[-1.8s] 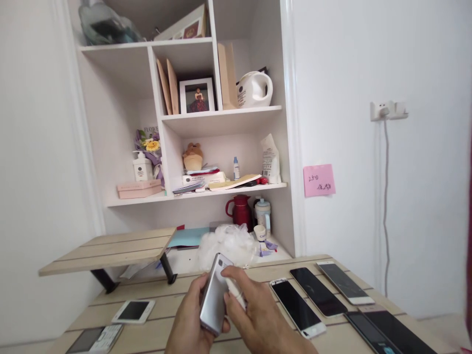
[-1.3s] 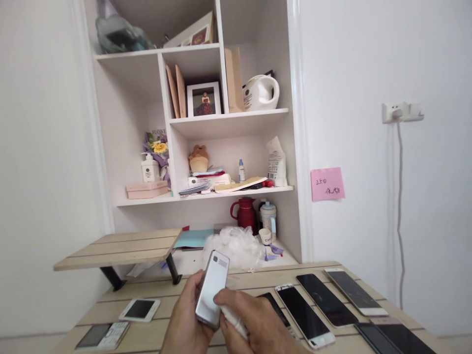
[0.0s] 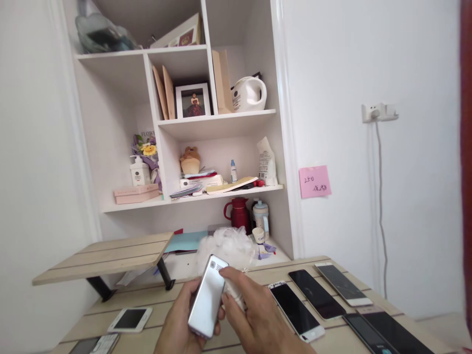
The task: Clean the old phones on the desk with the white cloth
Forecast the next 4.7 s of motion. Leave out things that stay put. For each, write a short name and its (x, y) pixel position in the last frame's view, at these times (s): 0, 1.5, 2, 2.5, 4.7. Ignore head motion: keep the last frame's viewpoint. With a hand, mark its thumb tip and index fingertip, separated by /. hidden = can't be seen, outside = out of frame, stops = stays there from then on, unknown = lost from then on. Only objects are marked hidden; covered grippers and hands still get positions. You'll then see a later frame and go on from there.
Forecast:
silver keypad phone: (208, 296) (215, 311) (213, 309) (204, 303) (182, 293)
small white spray bottle: (235, 296) (234, 296) (224, 318) (223, 319) (245, 266)
left hand: (206, 279)/(213, 284) (213, 283)/(220, 293) (212, 287)/(215, 292) (202, 282)/(207, 282) (179, 275)/(189, 271)
right hand: (232, 300)/(221, 277) (230, 301)/(220, 282) (223, 333)/(207, 309) (222, 336)/(205, 310) (239, 263)/(241, 257)

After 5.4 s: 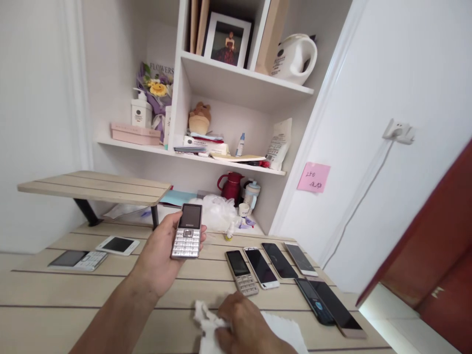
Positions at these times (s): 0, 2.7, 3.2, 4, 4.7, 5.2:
silver keypad phone: (187, 231) (213, 244) (214, 256) (213, 250) (206, 249) (210, 249)
white cloth: (209, 327) (200, 256) (226, 253) (205, 262) (214, 255) (237, 257)
left hand: (187, 218)/(196, 216) (215, 240)/(215, 234) (219, 238)/(219, 237) (216, 228)/(224, 231) (209, 227)/(217, 229) (213, 228)/(218, 230)
right hand: (219, 338)/(217, 332) (211, 265)/(206, 259) (230, 258)/(220, 241) (215, 279)/(204, 285) (216, 269)/(204, 261) (240, 250)/(246, 226)

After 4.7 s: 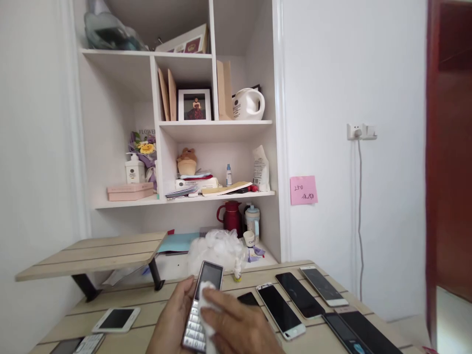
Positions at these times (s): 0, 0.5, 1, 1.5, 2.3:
silver keypad phone: (202, 306) (205, 306) (209, 300) (210, 317) (218, 305)
white cloth: (208, 313) (231, 309) (203, 325) (222, 318) (209, 325)
left hand: (203, 278)/(211, 279) (206, 278)/(211, 280) (205, 278)/(212, 281) (208, 278)/(222, 281) (209, 275)/(228, 285)
right hand: (212, 330)/(197, 324) (236, 299)/(234, 269) (207, 328)/(199, 315) (222, 316)/(210, 301) (211, 348)/(201, 333)

